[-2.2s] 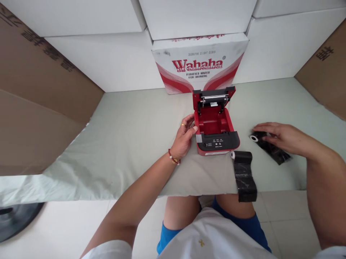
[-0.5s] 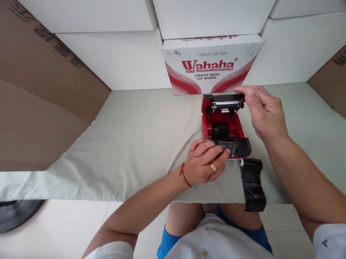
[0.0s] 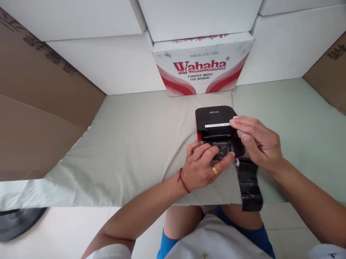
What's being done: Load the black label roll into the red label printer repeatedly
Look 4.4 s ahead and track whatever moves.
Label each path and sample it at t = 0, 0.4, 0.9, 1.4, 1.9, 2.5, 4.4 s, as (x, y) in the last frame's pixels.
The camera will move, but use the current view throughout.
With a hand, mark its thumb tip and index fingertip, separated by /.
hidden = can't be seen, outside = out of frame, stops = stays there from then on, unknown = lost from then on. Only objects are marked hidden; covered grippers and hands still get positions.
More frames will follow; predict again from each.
black label roll: hidden hidden hidden hidden hidden (214, 133) (277, 149)
left hand: (223, 161)/(234, 156) (223, 161)/(233, 157) (205, 152)/(202, 134) (203, 148)/(192, 112) (204, 146)/(192, 113) (201, 132)/(198, 116) (201, 132)/(198, 116)
right hand: (242, 136)/(227, 127) (235, 140)/(225, 141) (236, 153)/(229, 145) (238, 154)/(229, 148) (240, 147)/(233, 150) (223, 123)/(217, 125) unknown

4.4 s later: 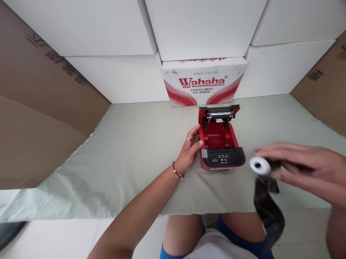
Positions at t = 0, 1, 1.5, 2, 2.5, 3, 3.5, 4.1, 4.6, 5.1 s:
left hand: (204, 140)/(201, 126) (219, 171)/(229, 165) (220, 169)/(229, 167) (199, 152)/(206, 137) (204, 152)/(193, 127) (207, 151)/(193, 123) (201, 141)/(200, 127) (203, 142)/(203, 129) (202, 140)/(203, 130) (201, 139)/(203, 131)

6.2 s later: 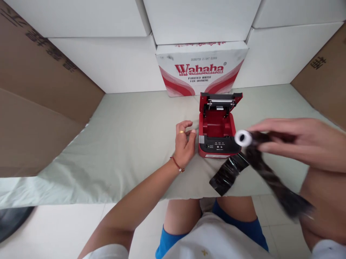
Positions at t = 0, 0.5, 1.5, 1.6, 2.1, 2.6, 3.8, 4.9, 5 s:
red and black label printer: (218, 132) (218, 132) (219, 130) (219, 129) (220, 129) (214, 135) (216, 138) (211, 138) (212, 137)
black label roll: (258, 140) (216, 123) hidden hidden hidden hidden hidden (210, 135) (209, 133)
left hand: (194, 130)/(193, 123) (215, 155)/(220, 142) (216, 156)/(225, 153) (216, 157)/(226, 153) (200, 142)/(202, 123) (195, 139)/(197, 123) (198, 146)/(191, 116) (194, 134)/(190, 121) (196, 133)/(191, 122)
right hand: (242, 145)/(235, 135) (219, 122)/(214, 114) (243, 130)/(228, 131) (243, 130)/(228, 133) (244, 132)/(229, 132) (227, 133)/(220, 123) (231, 165)/(225, 157) (212, 131)/(209, 130) (208, 132)/(207, 130)

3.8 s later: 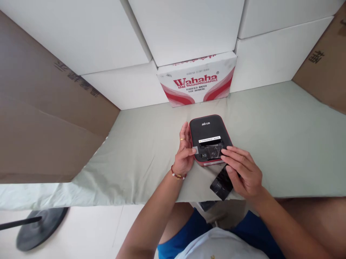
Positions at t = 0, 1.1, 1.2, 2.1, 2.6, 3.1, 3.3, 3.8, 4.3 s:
black label roll: hidden (209, 136) (209, 134) (260, 149) (261, 154) stops
black label roll: (225, 178) (225, 178) (225, 178) (225, 178) (239, 162) (239, 164) (239, 163) (214, 134) (207, 131)
left hand: (196, 149)/(188, 122) (193, 138)/(190, 127) (195, 137)/(191, 128) (195, 137)/(192, 129) (195, 137)/(192, 129) (195, 137)/(192, 128) (195, 137)/(192, 129) (191, 139)/(186, 130) (214, 161)/(217, 154)
right hand: (228, 165)/(220, 158) (211, 134)/(208, 134) (208, 135)/(207, 134) (257, 146)/(251, 143) (253, 164)/(230, 150) (253, 157)/(244, 151) (244, 165)/(242, 161) (218, 135)/(210, 128) (212, 129)/(207, 125)

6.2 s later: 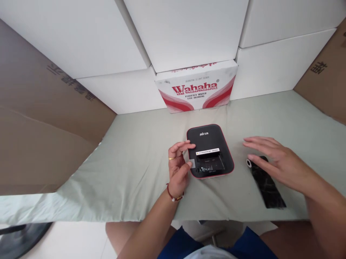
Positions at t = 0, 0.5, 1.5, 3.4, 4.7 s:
black label roll: (258, 165) (258, 165) (258, 165) (267, 170) (206, 146)
black label roll: hidden hidden (206, 146) (235, 181) (235, 181)
left hand: (190, 162)/(181, 144) (192, 159)/(182, 132) (192, 149)/(187, 137) (192, 147)/(188, 138) (212, 181)/(225, 174)
right hand: (248, 160)/(239, 148) (256, 151)/(247, 139) (210, 141)/(205, 142) (264, 176)/(252, 164) (216, 110)/(213, 100)

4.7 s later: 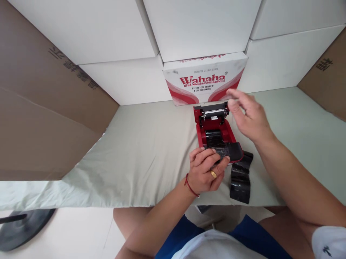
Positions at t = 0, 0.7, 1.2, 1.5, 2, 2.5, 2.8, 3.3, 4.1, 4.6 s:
black label roll: (214, 137) (214, 137) (214, 137) (214, 137) (214, 137) (214, 137) (215, 138) (218, 134) (274, 176) (274, 176)
left hand: (222, 168)/(236, 161) (225, 167)/(233, 161) (207, 158)/(207, 139) (201, 144)/(193, 124) (203, 150)/(188, 122) (201, 143)/(195, 123) (203, 138)/(198, 127) stops
right hand: (230, 101)/(225, 91) (233, 143)/(224, 136) (234, 147)/(223, 139) (236, 150)/(224, 142) (245, 162)/(232, 160) (245, 143)/(235, 155) (218, 134)/(217, 139) (223, 135)/(216, 131) (260, 156)/(238, 147) (262, 155)/(238, 148)

